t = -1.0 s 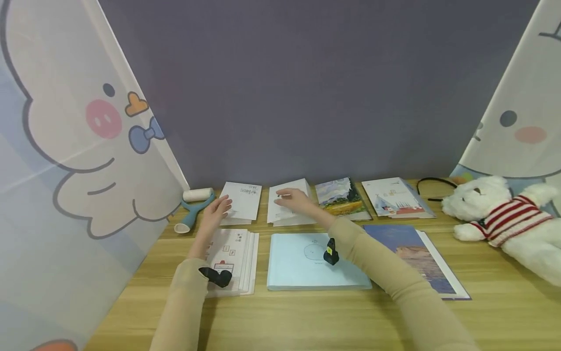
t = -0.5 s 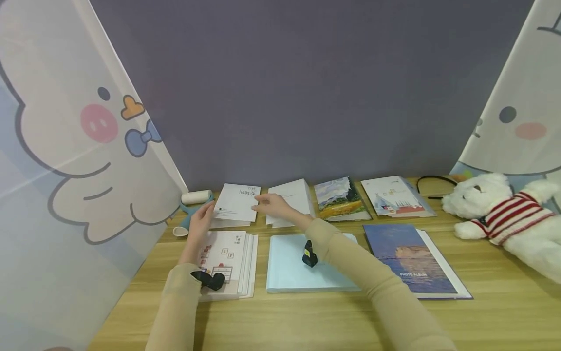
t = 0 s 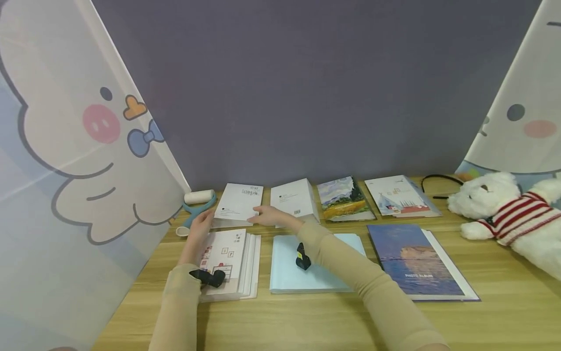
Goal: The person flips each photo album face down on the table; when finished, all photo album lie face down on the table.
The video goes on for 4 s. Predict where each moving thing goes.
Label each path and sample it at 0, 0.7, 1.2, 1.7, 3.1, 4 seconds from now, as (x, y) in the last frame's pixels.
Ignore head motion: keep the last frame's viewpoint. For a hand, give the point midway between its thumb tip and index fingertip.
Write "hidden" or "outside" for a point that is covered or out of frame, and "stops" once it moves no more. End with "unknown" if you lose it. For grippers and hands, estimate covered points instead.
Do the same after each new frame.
left hand: (206, 213) (209, 217) (209, 216) (212, 207) (210, 200) (228, 197)
right hand: (247, 216) (248, 222) (248, 220) (249, 218) (230, 208) (245, 191)

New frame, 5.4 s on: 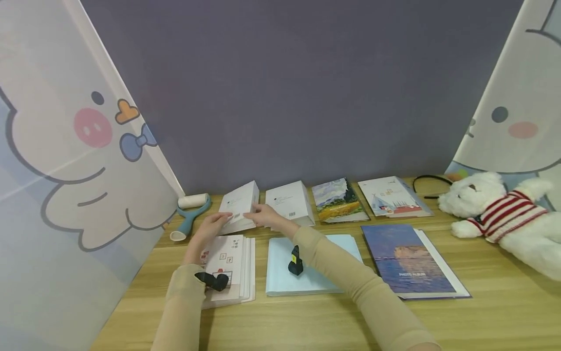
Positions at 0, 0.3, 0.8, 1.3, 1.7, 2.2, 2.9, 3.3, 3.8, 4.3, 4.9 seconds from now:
left hand: (225, 217) (224, 219) (226, 220) (226, 220) (226, 218) (236, 209) (277, 204) (305, 211) (341, 221) (364, 240) (375, 244)
right hand: (244, 212) (241, 219) (245, 214) (247, 215) (246, 218) (263, 210) (318, 206) (345, 215) (376, 231) (396, 258) (396, 272)

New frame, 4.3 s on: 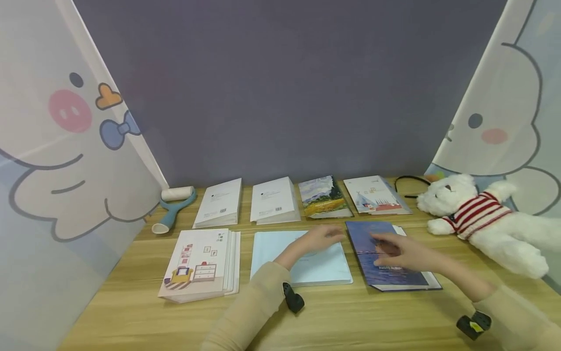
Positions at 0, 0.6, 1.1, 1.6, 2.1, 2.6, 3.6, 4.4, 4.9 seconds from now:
dark blue photo album with sunset cover: (390, 254) (388, 252) (382, 249) (380, 243) (375, 236) (370, 230) (373, 223) (379, 226) (386, 236)
left hand: (347, 236) (358, 239) (357, 239) (356, 228) (354, 216) (354, 213) (361, 215) (368, 223) (374, 236)
right hand: (377, 252) (377, 266) (377, 264) (377, 253) (375, 243) (373, 236) (387, 212) (394, 214) (404, 220)

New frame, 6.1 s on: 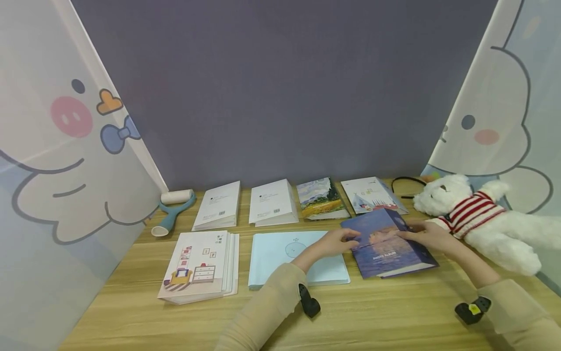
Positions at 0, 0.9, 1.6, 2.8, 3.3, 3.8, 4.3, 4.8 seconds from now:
left hand: (364, 243) (366, 243) (354, 236) (271, 232) (255, 243) (251, 240) (244, 236) (245, 234)
right hand: (409, 232) (406, 236) (399, 229) (310, 231) (280, 249) (274, 258) (271, 261) (267, 269)

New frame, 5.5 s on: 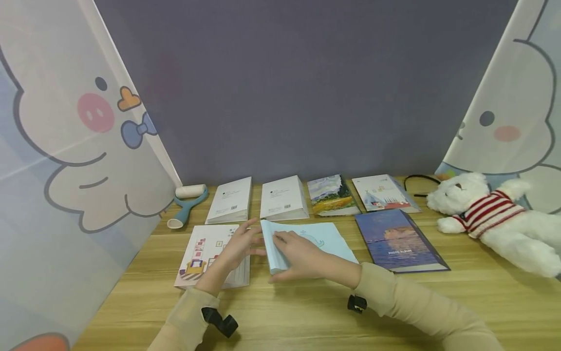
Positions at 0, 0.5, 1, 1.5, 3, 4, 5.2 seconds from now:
light blue photo album with whale: (308, 249) (308, 247) (311, 248) (312, 248) (293, 214) (306, 241) (309, 245)
left hand: (258, 225) (259, 225) (263, 225) (271, 227) (270, 225) (273, 241) (280, 242)
right hand: (268, 262) (260, 256) (275, 230) (283, 225) (309, 192) (336, 218) (340, 242)

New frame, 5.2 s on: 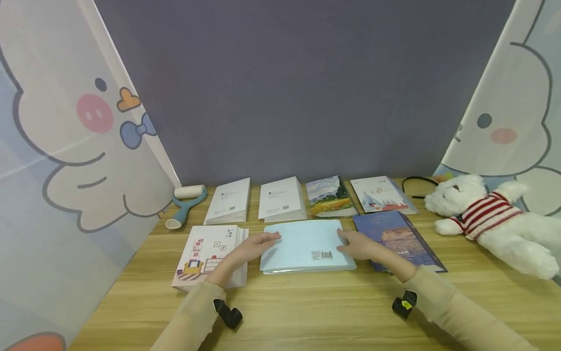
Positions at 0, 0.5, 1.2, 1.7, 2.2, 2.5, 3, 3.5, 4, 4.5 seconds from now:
white photo album with room illustration: (209, 256) (209, 256) (209, 256) (209, 256) (209, 256) (209, 256) (210, 257) (210, 256) (209, 248) (207, 245)
left hand: (277, 242) (277, 242) (261, 239) (231, 232) (199, 229) (186, 231) (185, 242) (185, 246) (181, 228) (181, 221)
right hand: (338, 243) (337, 241) (318, 229) (279, 224) (243, 232) (228, 239) (217, 257) (219, 262) (209, 253) (202, 249)

